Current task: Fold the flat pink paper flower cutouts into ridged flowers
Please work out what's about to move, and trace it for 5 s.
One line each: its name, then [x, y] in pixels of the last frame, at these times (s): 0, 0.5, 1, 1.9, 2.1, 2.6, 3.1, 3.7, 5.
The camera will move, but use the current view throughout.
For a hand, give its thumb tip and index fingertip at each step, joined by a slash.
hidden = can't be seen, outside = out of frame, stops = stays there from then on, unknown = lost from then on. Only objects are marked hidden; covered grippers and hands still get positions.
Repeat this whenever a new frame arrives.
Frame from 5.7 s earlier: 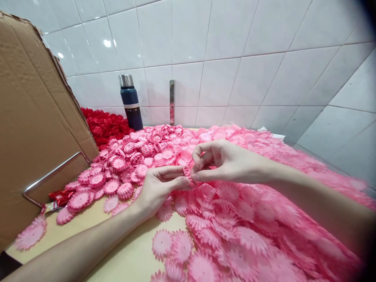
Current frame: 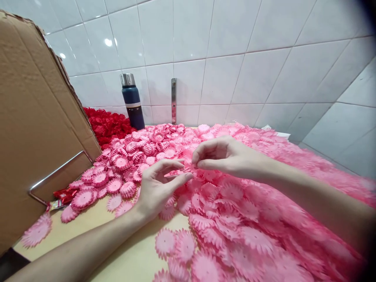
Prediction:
small stack of pink paper flowers: [189, 167] [187, 171] [188, 168] [180, 168] [181, 167] [186, 170] [184, 170] [183, 163] [185, 167]
left hand: [190, 177]/[185, 169] [188, 185]/[195, 185] [191, 176]/[187, 177] [182, 172]/[175, 180] [181, 171]/[174, 168] [192, 178]/[193, 178] [187, 171]/[188, 172] [180, 172]/[172, 150] [185, 169]/[185, 169]
right hand: [199, 168]/[193, 168] [194, 172]/[192, 174] [197, 170]/[198, 180] [204, 155]/[208, 142] [198, 152]/[205, 145] [185, 171]/[184, 170] [199, 153]/[203, 151] [189, 164]/[189, 170] [189, 173]/[189, 160]

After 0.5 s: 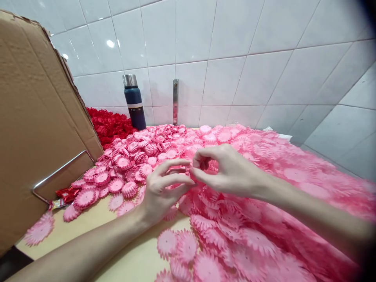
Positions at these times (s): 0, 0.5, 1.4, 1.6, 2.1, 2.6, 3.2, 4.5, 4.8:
small stack of pink paper flowers: [189, 171] [190, 168] [182, 167] [183, 167] [188, 169] [186, 170] [186, 163] [188, 166] [190, 167]
left hand: [191, 185]/[198, 184] [193, 176]/[189, 177] [184, 172]/[177, 180] [183, 170]/[176, 168] [194, 178]/[195, 178] [189, 171]/[190, 172] [182, 171]/[174, 150] [187, 169]/[187, 169] [188, 171]/[189, 170]
right hand: [196, 172]/[194, 174] [200, 170]/[200, 179] [207, 155]/[210, 142] [201, 152]/[207, 145] [188, 171]/[187, 169] [202, 153]/[205, 151] [192, 164]/[191, 170] [192, 172]/[191, 160] [191, 174]/[190, 162]

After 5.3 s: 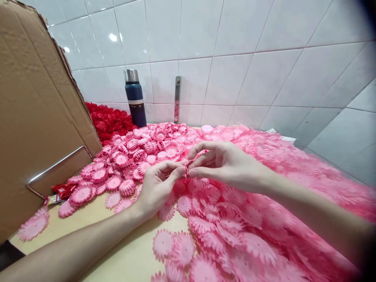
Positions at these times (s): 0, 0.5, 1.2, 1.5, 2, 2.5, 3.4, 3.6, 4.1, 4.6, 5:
small stack of pink paper flowers: [187, 168] [186, 168] [188, 168] [190, 173] [188, 172] [187, 171] [182, 174] [175, 178] [177, 177] [185, 168] [183, 171]
pink paper flower cutout: hidden hidden hidden hidden hidden hidden [217, 137] [202, 158] hidden hidden hidden
left hand: [186, 169]/[187, 173] [186, 170]/[187, 173] [186, 170]/[187, 174] [189, 174]/[191, 181] [184, 170]/[187, 179] [186, 174]/[191, 177] [174, 168]/[171, 182] [175, 166]/[168, 173] [174, 164]/[181, 167] [192, 175]/[187, 174] [183, 165]/[176, 188]
right hand: [189, 175]/[189, 163] [190, 176]/[190, 164] [192, 171]/[201, 163] [193, 174]/[201, 165] [199, 173]/[193, 173] [196, 174]/[195, 182] [226, 144]/[233, 150] [213, 161]/[207, 158] [200, 189]/[197, 182] [192, 166]/[194, 163] [188, 180]/[181, 162]

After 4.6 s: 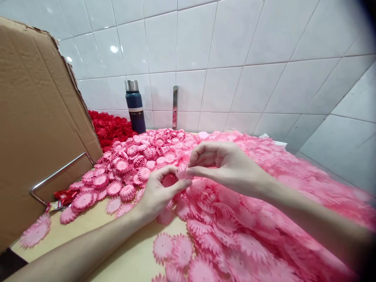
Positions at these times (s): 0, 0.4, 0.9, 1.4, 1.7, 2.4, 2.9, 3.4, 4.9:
small stack of pink paper flowers: [183, 173] [181, 176] [183, 180] [186, 176] [181, 179] [184, 174] [184, 172] [185, 175] [191, 176]
left hand: [190, 179]/[185, 178] [181, 171]/[175, 192] [193, 184]/[180, 198] [183, 179]/[187, 166] [179, 184]/[175, 159] [187, 180]/[185, 166] [185, 176]/[182, 168] [184, 174]/[184, 169] [188, 181]/[187, 184]
right hand: [189, 171]/[191, 168] [186, 185]/[180, 168] [197, 154]/[195, 159] [195, 159]/[197, 152] [195, 157]/[200, 155] [188, 174]/[187, 164] [194, 168]/[193, 164] [195, 182]/[189, 176] [204, 178]/[200, 174]

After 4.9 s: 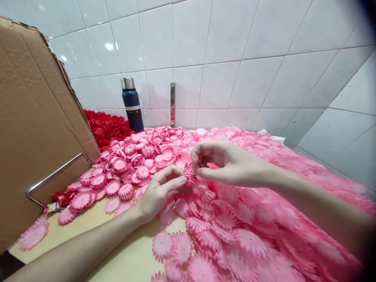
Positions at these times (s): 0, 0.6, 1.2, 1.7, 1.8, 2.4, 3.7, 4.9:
small stack of pink paper flowers: [189, 173] [187, 176] [190, 178] [182, 178] [183, 177] [179, 171] [184, 175] [181, 171]
left hand: [186, 179]/[185, 181] [188, 179]/[187, 184] [187, 180]/[184, 187] [176, 179]/[169, 187] [177, 180]/[171, 185] [177, 173]/[169, 180] [188, 176]/[190, 171] [184, 172]/[183, 156]
right hand: [202, 175]/[198, 171] [190, 183]/[194, 182] [203, 172]/[204, 179] [226, 138]/[234, 141] [228, 139]/[235, 136] [200, 174]/[203, 172] [189, 169]/[200, 166] [190, 165]/[197, 168]

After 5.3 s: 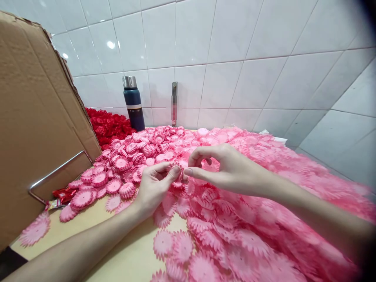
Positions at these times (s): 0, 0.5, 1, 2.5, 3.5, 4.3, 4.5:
small stack of pink paper flowers: [178, 172] [184, 176] [186, 171] [182, 174] [182, 175] [183, 171] [182, 171]
left hand: [183, 168]/[185, 176] [187, 173]/[183, 192] [190, 175]/[188, 180] [190, 176]/[186, 183] [186, 171]/[183, 191] [192, 174]/[188, 187] [192, 172]/[183, 188]
right hand: [189, 172]/[192, 176] [190, 184]/[182, 181] [193, 158]/[191, 164] [197, 172]/[192, 173] [191, 177]/[184, 175] [198, 169]/[191, 182] [198, 170]/[191, 184]

